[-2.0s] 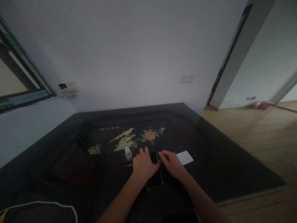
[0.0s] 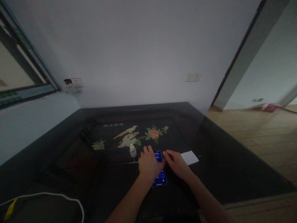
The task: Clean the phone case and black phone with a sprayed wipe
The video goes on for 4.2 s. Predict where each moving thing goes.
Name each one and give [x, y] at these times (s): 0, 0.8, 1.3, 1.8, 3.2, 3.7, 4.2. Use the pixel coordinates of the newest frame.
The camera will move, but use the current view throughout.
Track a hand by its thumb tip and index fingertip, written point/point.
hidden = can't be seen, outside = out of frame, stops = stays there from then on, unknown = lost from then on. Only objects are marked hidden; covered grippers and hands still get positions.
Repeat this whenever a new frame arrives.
black smartphone: [159, 168] [159, 168] [158, 168] [160, 160] [161, 158] stops
clear patterned phone case: [159, 169] [159, 169] [158, 169] [160, 161] [161, 158] stops
left hand: [163, 154]/[151, 149] [163, 155]/[151, 151] [164, 155]/[155, 149] [154, 143]/[152, 143] [148, 142]/[154, 145] [151, 142]/[156, 145] [154, 142]/[155, 146]
right hand: [164, 153]/[168, 162] [163, 153]/[168, 161] [164, 150]/[165, 157] [161, 157]/[157, 156] [162, 156]/[157, 153] [164, 155]/[159, 151] [163, 152]/[163, 145]

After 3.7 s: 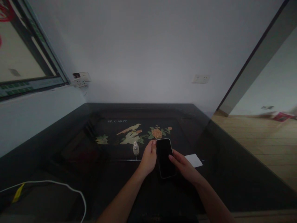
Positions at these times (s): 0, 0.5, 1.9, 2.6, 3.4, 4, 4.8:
black smartphone: [166, 158] [165, 158] [170, 156] [173, 159] [172, 158] [173, 157] [171, 159]
clear patterned phone case: [166, 159] [164, 159] [168, 156] [172, 158] [171, 158] [172, 157] [169, 159]
left hand: [156, 141]/[160, 145] [159, 142]/[159, 146] [171, 156]/[170, 152] [177, 161]/[175, 148] [177, 161]/[173, 148] [176, 160]/[173, 148] [177, 163]/[168, 150]
right hand: [169, 156]/[163, 152] [167, 153]/[167, 145] [171, 150]/[165, 151] [174, 156]/[167, 157] stops

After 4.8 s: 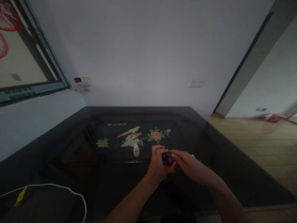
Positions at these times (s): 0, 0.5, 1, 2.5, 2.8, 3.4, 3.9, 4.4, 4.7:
black smartphone: [169, 159] [172, 161] [174, 158] [168, 170] [168, 170] [172, 169] stops
clear patterned phone case: [168, 159] [170, 161] [159, 156] [155, 169] [154, 170] [152, 159] stops
left hand: [176, 163]/[167, 151] [178, 166]/[171, 152] [165, 155]/[161, 142] [158, 155]/[156, 150] [159, 155]/[157, 151] [172, 195]/[170, 143] [180, 209]/[176, 147] [176, 195]/[176, 150] [176, 194]/[179, 150]
right hand: [172, 155]/[166, 158] [172, 154]/[168, 158] [179, 144]/[176, 148] [173, 152]/[171, 153] [173, 152]/[171, 154] [174, 150]/[172, 153] [174, 149]/[170, 151] [171, 153]/[168, 155] [175, 153]/[171, 155]

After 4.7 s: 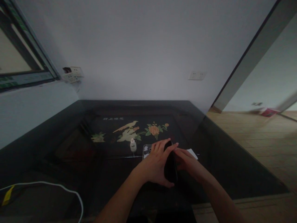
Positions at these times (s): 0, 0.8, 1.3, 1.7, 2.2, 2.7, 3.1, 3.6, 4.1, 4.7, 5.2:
black smartphone: [171, 163] [168, 162] [168, 163] [167, 162] [167, 162] [166, 162] [166, 162] [166, 162] [164, 157] stops
left hand: [174, 189]/[178, 144] [170, 183]/[172, 144] [168, 183]/[171, 148] [169, 183]/[171, 148] [168, 183]/[171, 149] [169, 183]/[171, 148] [168, 183]/[170, 149] [167, 182]/[169, 148] [155, 142]/[155, 141] [135, 145]/[131, 137] [135, 150]/[130, 148]
right hand: [173, 148]/[169, 150] [169, 152]/[168, 148] [167, 151]/[168, 147] [168, 151]/[167, 147] [169, 150]/[169, 147] [172, 150]/[172, 146] [173, 150]/[173, 146] [173, 151]/[173, 147] [183, 149]/[182, 147] [179, 154]/[176, 152] [136, 148]/[138, 142]

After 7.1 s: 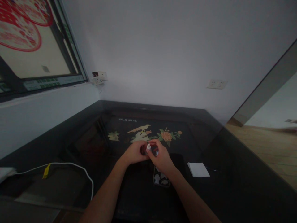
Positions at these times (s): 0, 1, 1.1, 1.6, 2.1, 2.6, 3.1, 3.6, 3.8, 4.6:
white dropper cap: [148, 147] [150, 147] [150, 146] [152, 143] [185, 138] [201, 149] [201, 153] [200, 155] [199, 154] [158, 136]
right hand: [149, 150]/[149, 143] [148, 152]/[148, 143] [146, 153]/[148, 144] [150, 146]/[150, 140] [185, 138]/[183, 135] [201, 149]/[198, 146] [201, 151]/[197, 149] [199, 151]/[195, 151] [198, 151]/[195, 149] [157, 136]/[156, 135]

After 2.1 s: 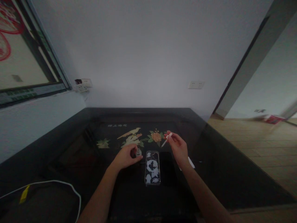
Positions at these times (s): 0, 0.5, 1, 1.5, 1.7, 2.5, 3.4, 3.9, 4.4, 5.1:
white dropper cap: [169, 136] [184, 145] [183, 148] [183, 150] [182, 149] [145, 137] [139, 148] stops
left hand: [141, 157]/[136, 155] [141, 157]/[136, 155] [142, 156]/[136, 155] [142, 156]/[136, 155] [142, 157]/[137, 154] [141, 157]/[138, 153] [141, 157]/[140, 152] [141, 156]/[140, 153] [141, 157]/[140, 153] [141, 156]/[142, 148]
right hand: [169, 137]/[168, 134] [184, 144]/[182, 142] [184, 146]/[182, 145] [183, 146]/[180, 147] [182, 147]/[180, 146] [144, 138]/[143, 137] [138, 151]/[138, 148] [139, 150]/[138, 148] [137, 152]/[140, 148] [138, 151]/[137, 144]

